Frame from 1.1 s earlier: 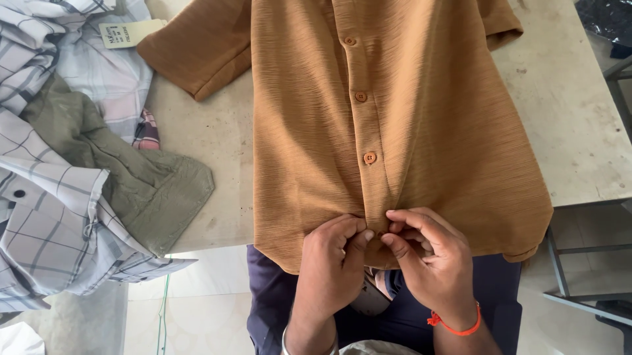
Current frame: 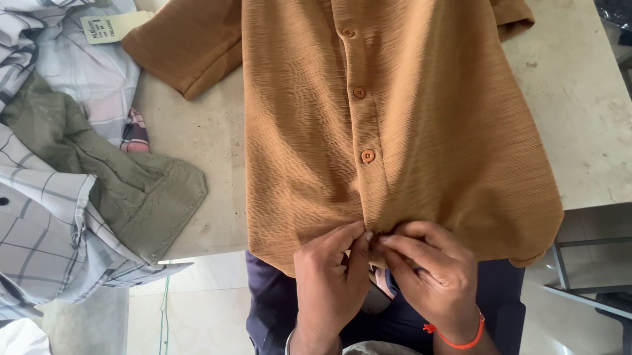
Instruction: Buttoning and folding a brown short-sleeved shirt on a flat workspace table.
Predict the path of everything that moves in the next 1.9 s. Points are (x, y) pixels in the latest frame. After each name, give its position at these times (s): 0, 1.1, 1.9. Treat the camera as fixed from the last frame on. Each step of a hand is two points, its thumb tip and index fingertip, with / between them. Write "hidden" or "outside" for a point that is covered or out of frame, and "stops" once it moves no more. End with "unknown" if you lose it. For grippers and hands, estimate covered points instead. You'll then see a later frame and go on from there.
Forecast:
brown short-sleeved shirt: (380, 121) (378, 122) (398, 142)
left hand: (366, 235)/(370, 227) (372, 239)/(368, 229) (312, 242)/(282, 211)
right hand: (385, 245)/(388, 237) (390, 242)/(393, 230) (474, 214)/(519, 185)

